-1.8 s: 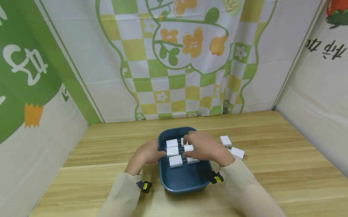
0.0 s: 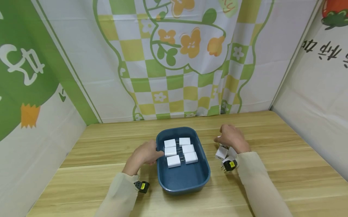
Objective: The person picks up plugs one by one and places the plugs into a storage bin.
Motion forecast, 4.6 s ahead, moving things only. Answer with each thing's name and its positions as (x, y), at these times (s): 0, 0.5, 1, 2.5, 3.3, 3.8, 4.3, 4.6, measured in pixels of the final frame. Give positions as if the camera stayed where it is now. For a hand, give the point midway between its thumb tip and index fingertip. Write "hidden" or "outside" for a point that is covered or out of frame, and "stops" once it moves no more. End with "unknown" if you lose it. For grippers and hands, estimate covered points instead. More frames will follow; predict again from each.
white plug: hidden (221, 139) (220, 139) (192, 139) (177, 157) (174, 163) (171, 166) (171, 166)
right hand: (212, 135) (214, 141) (216, 143) (184, 138) (169, 157) (168, 162) (166, 166) (166, 167)

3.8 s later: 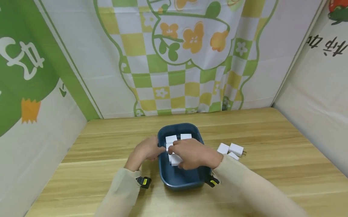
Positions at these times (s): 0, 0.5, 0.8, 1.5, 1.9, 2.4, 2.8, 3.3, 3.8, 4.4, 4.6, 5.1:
white plug: (176, 159) (173, 163) (173, 163) (172, 165) (173, 166) (174, 169) (175, 170) (175, 170) (175, 171) (174, 168) stops
right hand: (170, 159) (168, 163) (168, 163) (168, 165) (168, 165) (169, 168) (170, 169) (172, 171) (172, 171) (173, 166) stops

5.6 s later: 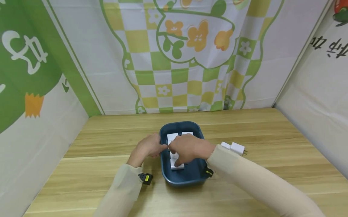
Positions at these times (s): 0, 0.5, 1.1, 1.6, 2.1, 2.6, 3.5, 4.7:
white plug: (226, 145) (226, 145) (226, 145) (226, 145) (224, 147) (220, 147) (203, 147) (175, 170)
right hand: (170, 159) (180, 148) (202, 138) (215, 141) (216, 147) (212, 148) (195, 146) (172, 170)

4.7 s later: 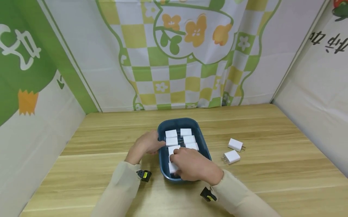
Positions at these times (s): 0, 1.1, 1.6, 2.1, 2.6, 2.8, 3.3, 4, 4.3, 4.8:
white plug: (232, 157) (232, 157) (232, 157) (232, 157) (232, 157) (232, 157) (232, 157) (231, 156) (227, 151) (223, 151)
right hand: (170, 167) (169, 172) (169, 172) (172, 162) (191, 142) (201, 136) (219, 141) (221, 153) (217, 150) (215, 153)

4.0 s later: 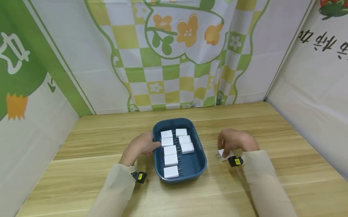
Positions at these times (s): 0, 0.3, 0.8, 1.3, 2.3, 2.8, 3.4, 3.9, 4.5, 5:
white plug: (225, 154) (221, 150) (217, 150) (215, 140) (190, 147) (188, 153) (188, 157) (187, 159) (187, 157) (190, 157)
right hand: (215, 152) (211, 149) (210, 152) (207, 141) (182, 148) (180, 152) (182, 156) (182, 159) (182, 156) (186, 143)

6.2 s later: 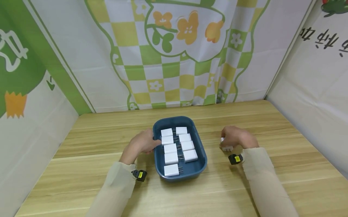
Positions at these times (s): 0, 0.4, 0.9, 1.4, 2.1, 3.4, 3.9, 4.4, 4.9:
white plug: (227, 145) (226, 150) (225, 151) (220, 146) (220, 143) (199, 139) (190, 154) (190, 161) (189, 164)
right hand: (215, 142) (217, 144) (215, 149) (214, 148) (214, 143) (191, 139) (184, 154) (185, 161) (186, 163)

